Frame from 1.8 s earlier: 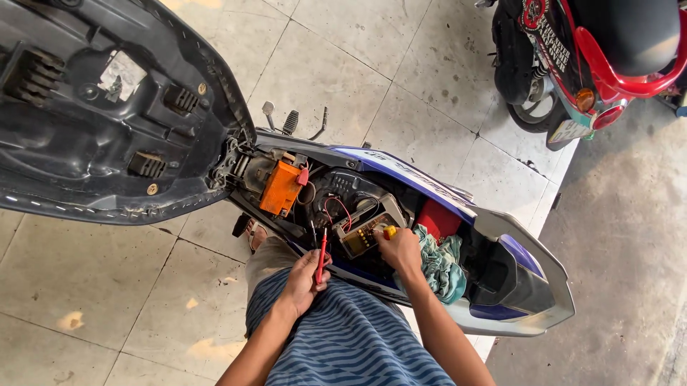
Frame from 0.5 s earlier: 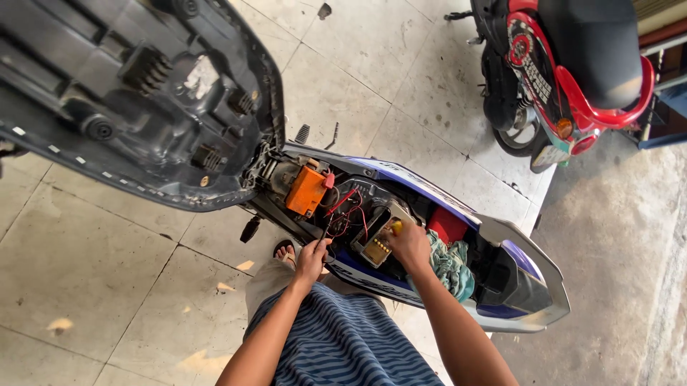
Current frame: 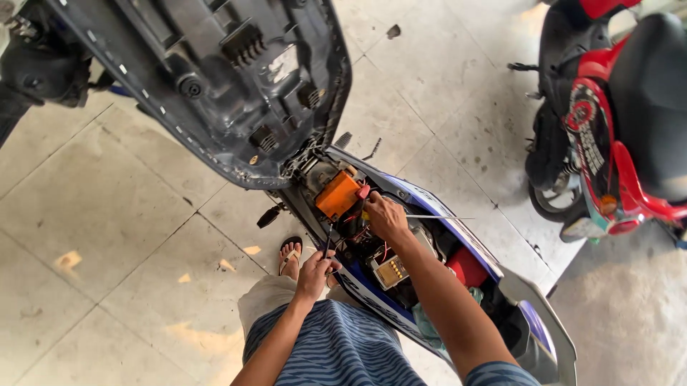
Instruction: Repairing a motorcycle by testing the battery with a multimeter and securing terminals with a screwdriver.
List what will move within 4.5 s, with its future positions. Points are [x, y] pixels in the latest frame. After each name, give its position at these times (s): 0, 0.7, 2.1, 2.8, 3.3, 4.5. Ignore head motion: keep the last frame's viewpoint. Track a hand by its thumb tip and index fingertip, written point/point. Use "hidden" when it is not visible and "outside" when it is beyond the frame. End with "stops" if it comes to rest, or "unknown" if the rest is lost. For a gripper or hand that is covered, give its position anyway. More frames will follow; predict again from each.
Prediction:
yellow and red screwdriver: [408, 217] [421, 224] [369, 260] [332, 258] stops
red test probe: [368, 216] [366, 217] [361, 212] [350, 211] [348, 212] [346, 219]
left hand: [330, 259]/[337, 253] [326, 241]/[335, 243] [325, 240]/[332, 249] stops
right hand: [373, 217]/[368, 211] [382, 226]/[384, 213] [360, 221]/[361, 225] [346, 217]/[348, 224] [344, 216]/[345, 224] [344, 214]/[342, 217]

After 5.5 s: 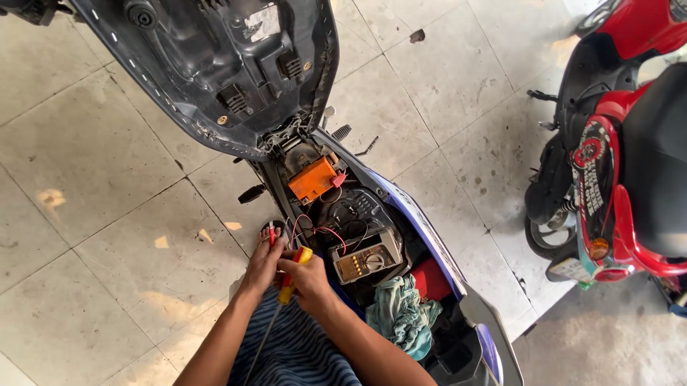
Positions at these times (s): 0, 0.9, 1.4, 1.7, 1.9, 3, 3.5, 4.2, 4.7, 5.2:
digital multimeter: [363, 263] [342, 278] outside outside outside hidden hidden hidden hidden hidden
yellow and red screwdriver: [284, 297] [390, 259] [218, 363] outside outside hidden outside outside outside outside
red test probe: [272, 237] [264, 309] outside outside outside hidden hidden hidden hidden hidden
left hand: [282, 237]/[291, 252] [283, 314]/[280, 309] outside outside outside unknown
right hand: [279, 258]/[284, 255] [362, 280]/[382, 275] outside outside outside unknown

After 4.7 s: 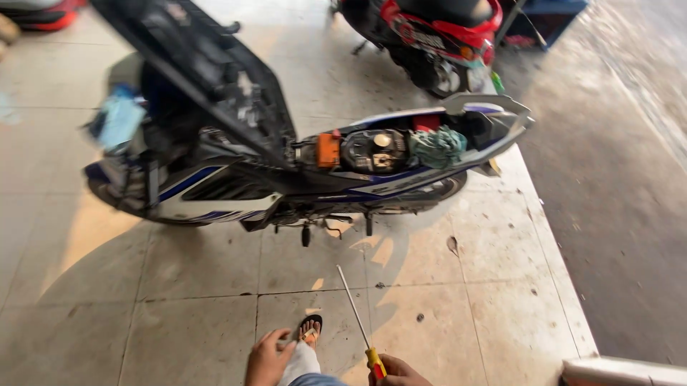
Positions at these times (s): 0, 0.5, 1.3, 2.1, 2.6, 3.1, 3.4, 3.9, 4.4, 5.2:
yellow and red screwdriver: [365, 341] [485, 204] [505, 109] [442, 34] [418, 89] [390, 150] [387, 151] [391, 144] stops
left hand: [294, 344]/[293, 333] [454, 187]/[450, 181] [490, 118]/[482, 127] [464, 64]/[458, 74] [413, 94]/[413, 91] [386, 151]/[390, 156] [374, 145]/[375, 154] [337, 132]/[340, 146] [330, 124]/[336, 145] [331, 130]/[336, 144]
right hand: [380, 377]/[368, 359] [496, 223]/[500, 212] [526, 109]/[515, 108] [457, 27]/[454, 39] [432, 59]/[421, 69] [346, 139]/[319, 144] [341, 153]/[319, 154] [334, 152]/[314, 155] [317, 160]/[312, 161] [319, 164]/[316, 166]

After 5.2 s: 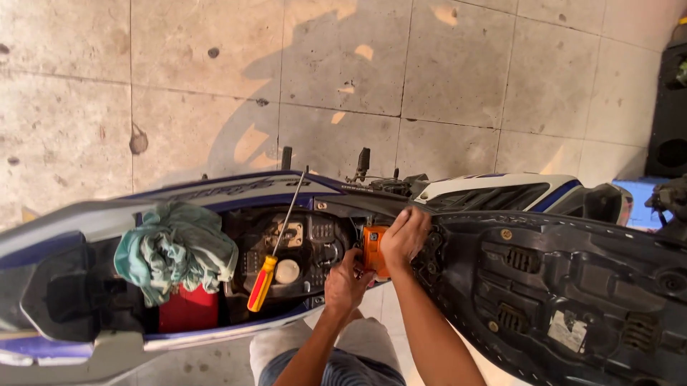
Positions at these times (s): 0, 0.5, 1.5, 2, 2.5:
left hand: [372, 275]/[360, 256] [375, 270]/[361, 253] [381, 271]/[370, 238] stops
right hand: [403, 211]/[400, 212] [383, 206]/[374, 203] [369, 220]/[368, 219] [393, 192]/[393, 194] [376, 211]/[369, 212]

